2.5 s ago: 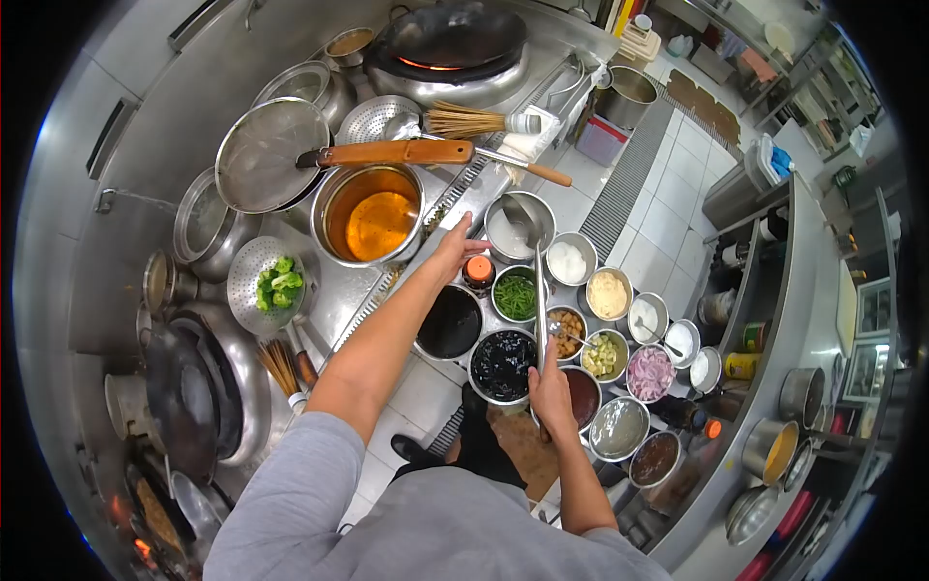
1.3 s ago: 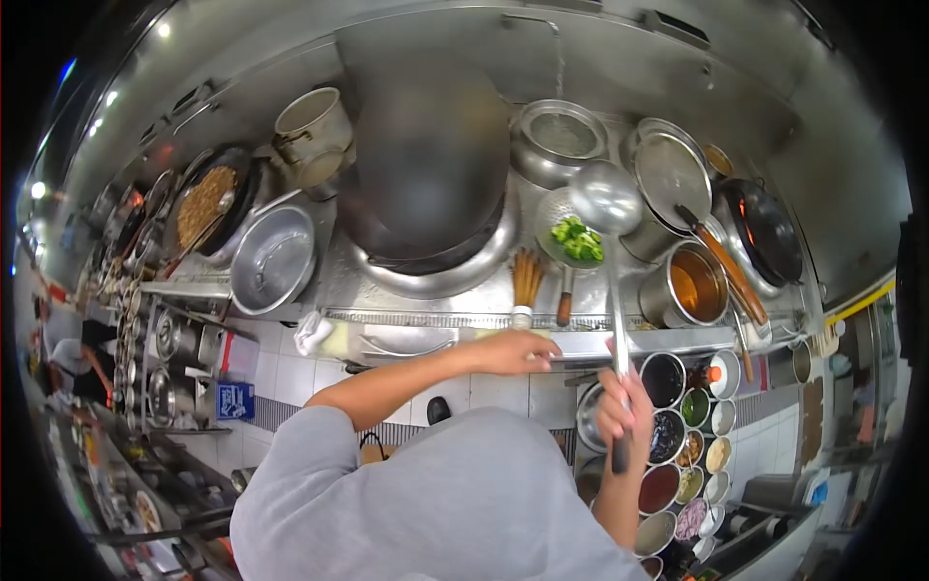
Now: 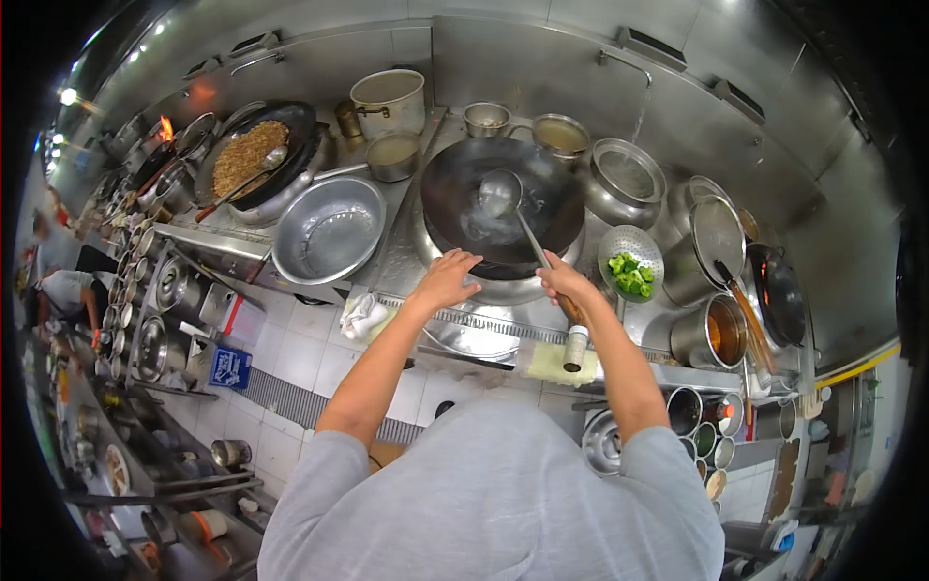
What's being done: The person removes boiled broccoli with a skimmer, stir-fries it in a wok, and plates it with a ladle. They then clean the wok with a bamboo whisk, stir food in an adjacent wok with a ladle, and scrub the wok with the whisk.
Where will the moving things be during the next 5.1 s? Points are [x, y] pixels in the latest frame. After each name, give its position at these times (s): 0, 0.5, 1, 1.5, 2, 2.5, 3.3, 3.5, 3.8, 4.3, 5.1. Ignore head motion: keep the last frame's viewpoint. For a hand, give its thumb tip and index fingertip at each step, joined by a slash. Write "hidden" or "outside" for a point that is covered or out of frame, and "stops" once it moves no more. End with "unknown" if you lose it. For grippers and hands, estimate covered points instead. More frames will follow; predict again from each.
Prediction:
long steel ladle with wooden grip: [528, 237] [525, 252] [516, 263] [516, 263] [516, 263] [516, 263] [516, 263] [501, 259] [534, 225] [546, 260] [544, 237]
perforated steel skimmer: [629, 269] [629, 269] [630, 268] [582, 181] [635, 266] stops
green broccoli florets: [631, 276] [631, 276] [632, 276] [572, 191] [502, 214] [502, 214] [502, 214] [502, 214] [502, 214] [498, 218] [508, 183]
white cloth: [363, 315] [363, 315] [363, 315] [363, 315] [363, 315] [363, 315] [391, 285] [415, 277] [447, 257] [463, 258] [457, 285]
left hand: [476, 285]/[477, 254] [478, 283]/[481, 251] [475, 285]/[476, 254] [476, 284]/[477, 254] [487, 285]/[487, 256] [349, 297]/[346, 297] [381, 273]/[396, 272] [403, 262]/[422, 263] [430, 237]/[450, 243] [470, 247]/[469, 247] [462, 277]/[465, 273]
right hand: [538, 270]/[543, 250] [543, 292]/[548, 270] [620, 308]/[621, 314] [584, 278]/[610, 263] [625, 314]/[626, 319] [610, 307]/[612, 290] [539, 302]/[551, 280] [500, 307]/[517, 289] [520, 279]/[527, 271] [559, 318]/[570, 315] [571, 289]/[581, 272]

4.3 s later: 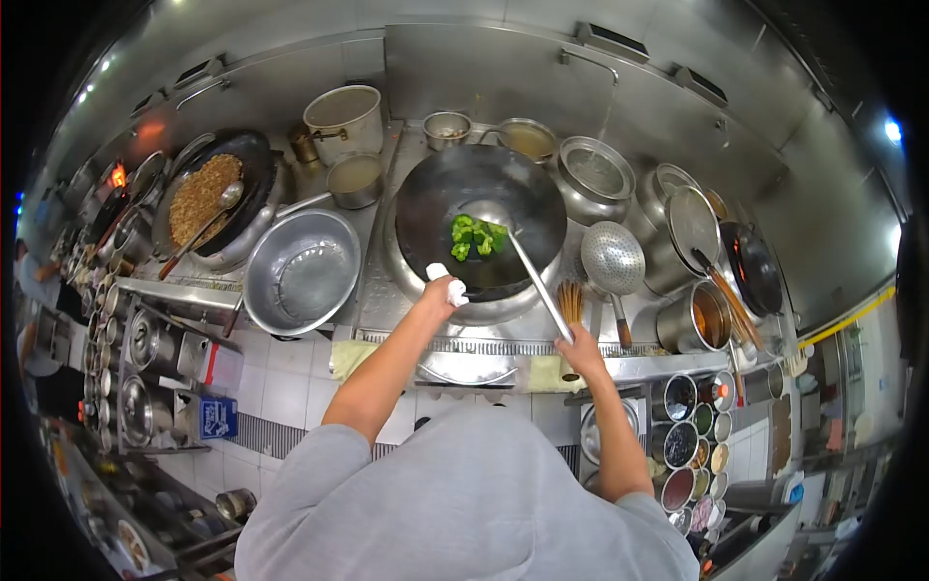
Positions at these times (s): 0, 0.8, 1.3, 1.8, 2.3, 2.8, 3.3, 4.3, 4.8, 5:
long steel ladle with wooden grip: [533, 276] [528, 254] [521, 261] [549, 266] [543, 272] [552, 276] [488, 288] [533, 286] [523, 325] [559, 380]
green broccoli florets: [476, 237] [482, 199] [484, 229] [479, 228] [481, 230] [481, 229] [451, 235] [475, 228] [488, 226] [568, 261]
large black wok: [480, 221] [474, 235] [473, 233] [476, 225] [472, 231] [469, 231] [466, 244] [484, 222] [465, 234] [456, 215]
white cloth: [447, 285] [447, 316] [451, 299] [450, 287] [454, 294] [436, 290] [437, 329] [446, 318] [435, 299] [440, 281]
left hand: [454, 272]/[452, 272] [453, 308]/[454, 303] [457, 288]/[455, 286] [454, 267]/[456, 273] [456, 277]/[454, 278] [439, 276]/[439, 275] [447, 327]/[439, 317] [453, 321]/[432, 295] [441, 287]/[438, 288] [444, 264]/[452, 266]
right hand: [557, 337]/[566, 332] [567, 309]/[574, 289] [566, 313]/[567, 298] [578, 332]/[582, 310] [589, 317]/[587, 295] [546, 309]/[552, 314] [516, 308]/[497, 308] [583, 327]/[562, 317] [575, 404]/[557, 377] [569, 481]/[566, 446]

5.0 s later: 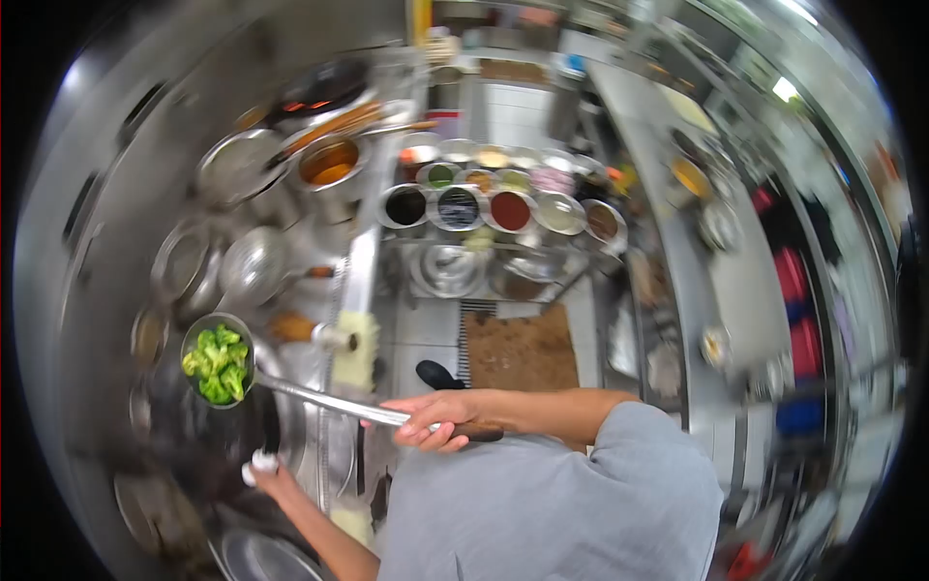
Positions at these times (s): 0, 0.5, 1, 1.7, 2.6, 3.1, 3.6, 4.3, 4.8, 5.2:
long steel ladle with wooden grip: [319, 398] [615, 390] [745, 337] [788, 309] [698, 208] [236, 369] [179, 273] [159, 316] [199, 446] [171, 306]
green broccoli florets: [216, 363] [531, 317] [718, 263] [789, 271] hidden hidden hidden hidden hidden hidden
large black wok: [211, 428] [211, 407] [211, 413] [211, 413] [211, 413] [211, 413] [211, 413] [208, 425] [207, 440] [196, 434]
white cloth: [261, 466] [263, 442] [463, 333] [627, 360] [330, 541] [327, 548] [337, 530] [343, 538] stops
left hand: [246, 459]/[248, 450] [246, 437]/[254, 425] [451, 313]/[461, 311] [638, 350]/[626, 342] [332, 537]/[317, 548] [338, 546]/[315, 554] [347, 531]/[322, 533] [271, 450]/[239, 449] [279, 456]/[248, 455] [313, 441]/[286, 438]
right hand: [405, 431]/[371, 422] [594, 434]/[573, 417] [733, 410]/[718, 383] [773, 333]/[772, 325] [665, 242]/[645, 210] [344, 334]/[330, 316] [218, 263]/[222, 259] [200, 264]/[196, 278] [244, 354]/[242, 362] [224, 308]/[222, 299]

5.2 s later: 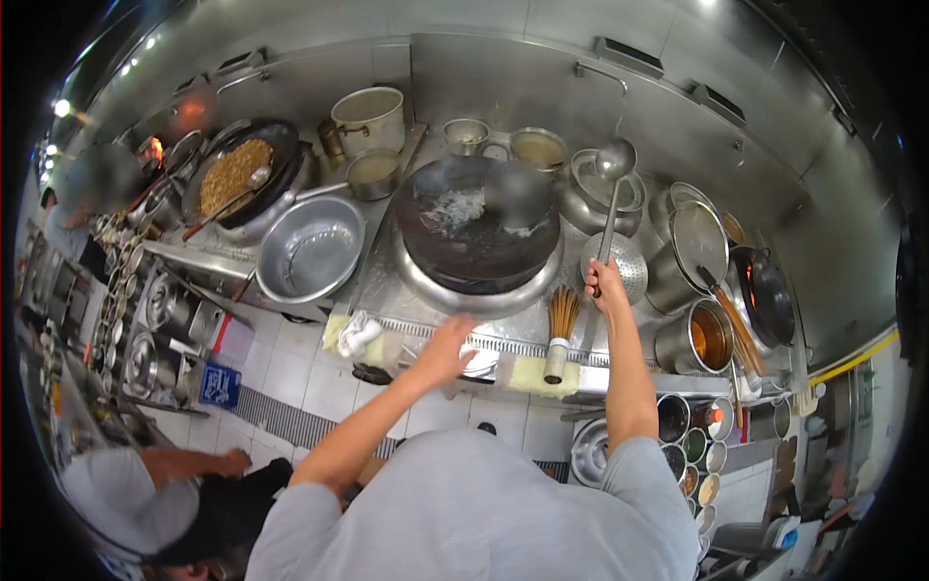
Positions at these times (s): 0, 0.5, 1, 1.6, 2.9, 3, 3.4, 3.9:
long steel ladle with wooden grip: [610, 221] [612, 207] [606, 211] [604, 300] [586, 381] stops
bamboo wok whisk: [559, 333] [559, 333] [559, 333] [559, 333] [464, 225] [451, 214] [470, 209] [470, 223]
left hand: [475, 348]/[479, 321] [483, 403]/[485, 385] [469, 311]/[469, 287] [454, 306]/[458, 272] [449, 305]/[455, 276] [449, 303]/[455, 275] [442, 297]/[451, 274] [438, 298]/[448, 273]
right hand: [593, 258]/[600, 255] [608, 211]/[609, 212] [629, 227]/[618, 226] [576, 346]/[600, 330] [481, 231]/[481, 210] [463, 230]/[466, 211] [480, 224]/[482, 201] [481, 240]/[488, 217]

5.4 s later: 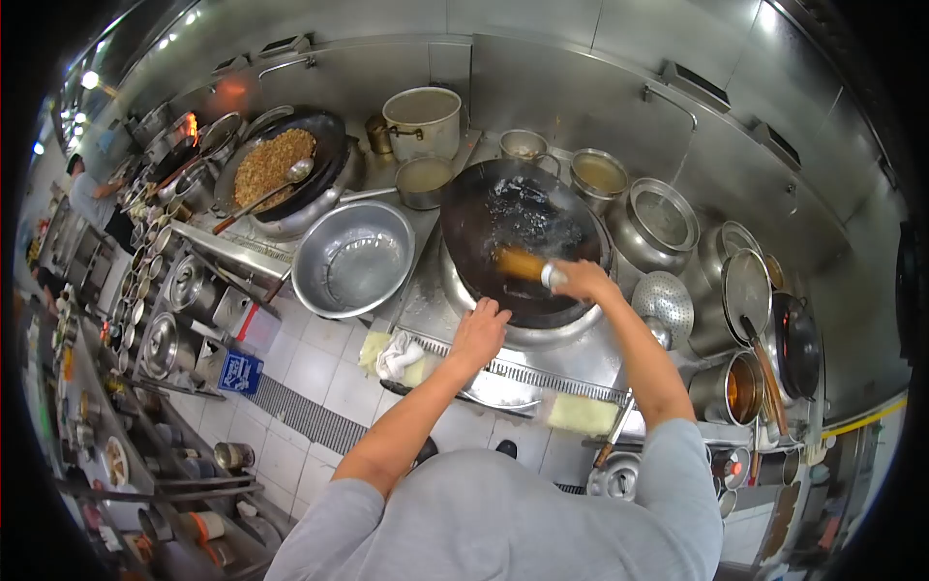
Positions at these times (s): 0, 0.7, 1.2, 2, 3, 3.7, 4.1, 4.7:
long steel ladle with wooden grip: [626, 410] [626, 410] [626, 410] [626, 410] [626, 410] [637, 389] [666, 313] [662, 311]
large black wok: [524, 243] [521, 242] [521, 243] [522, 249] [549, 273] [539, 248] stops
bamboo wok whisk: [531, 269] [563, 230] [517, 292] [549, 282] [630, 290] [611, 360] stops
left hand: [501, 330]/[508, 309] [441, 372]/[444, 346] [504, 348]/[514, 324] [499, 338]/[491, 336] [561, 308]/[544, 307] [526, 347]/[530, 322] [502, 373]/[515, 347] [429, 424]/[426, 421]
right hand: [556, 287]/[550, 255] [567, 257]/[574, 230] [540, 311]/[539, 285] [567, 327]/[576, 297] [629, 318]/[646, 299] [609, 443]/[615, 443] [668, 329]/[659, 321] [674, 276]/[667, 272]

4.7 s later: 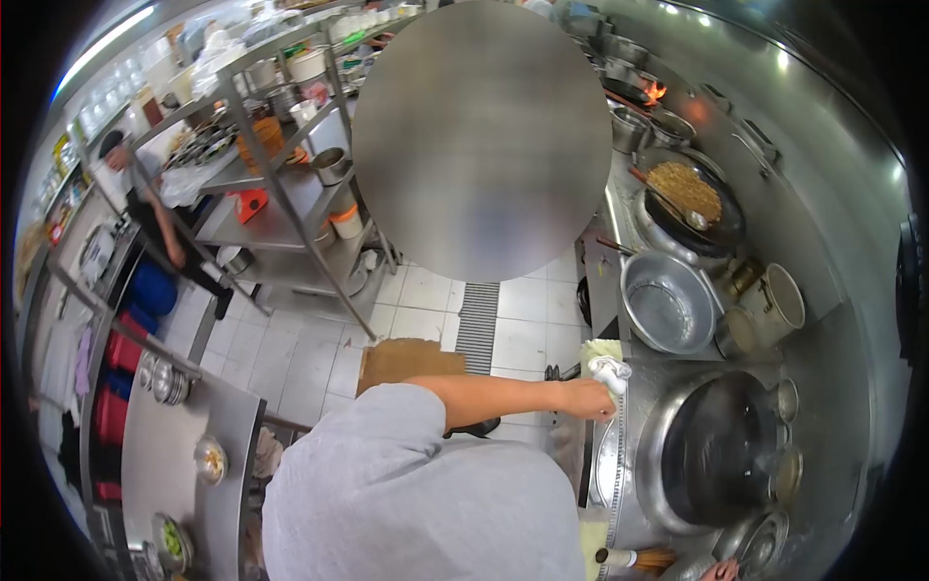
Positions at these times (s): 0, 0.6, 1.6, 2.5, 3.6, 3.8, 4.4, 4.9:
long steel ladle with wooden grip: [711, 571] [731, 553] hidden outside stops
bamboo wok whisk: [634, 559] [634, 559] [659, 579] [672, 553] [723, 477] [726, 441] [734, 437] [718, 437]
left hand: [596, 418]/[595, 415] [671, 473]/[691, 463] [656, 469]/[689, 464] [667, 470]/[696, 469] [690, 465]/[688, 457] stops
right hand: [733, 570]/[736, 563] [696, 579]/[704, 568] [638, 575]/[640, 571] [658, 531]/[655, 542] [722, 487]/[737, 481] [724, 459]/[739, 459] [726, 442]/[740, 446] [718, 454]/[731, 456]

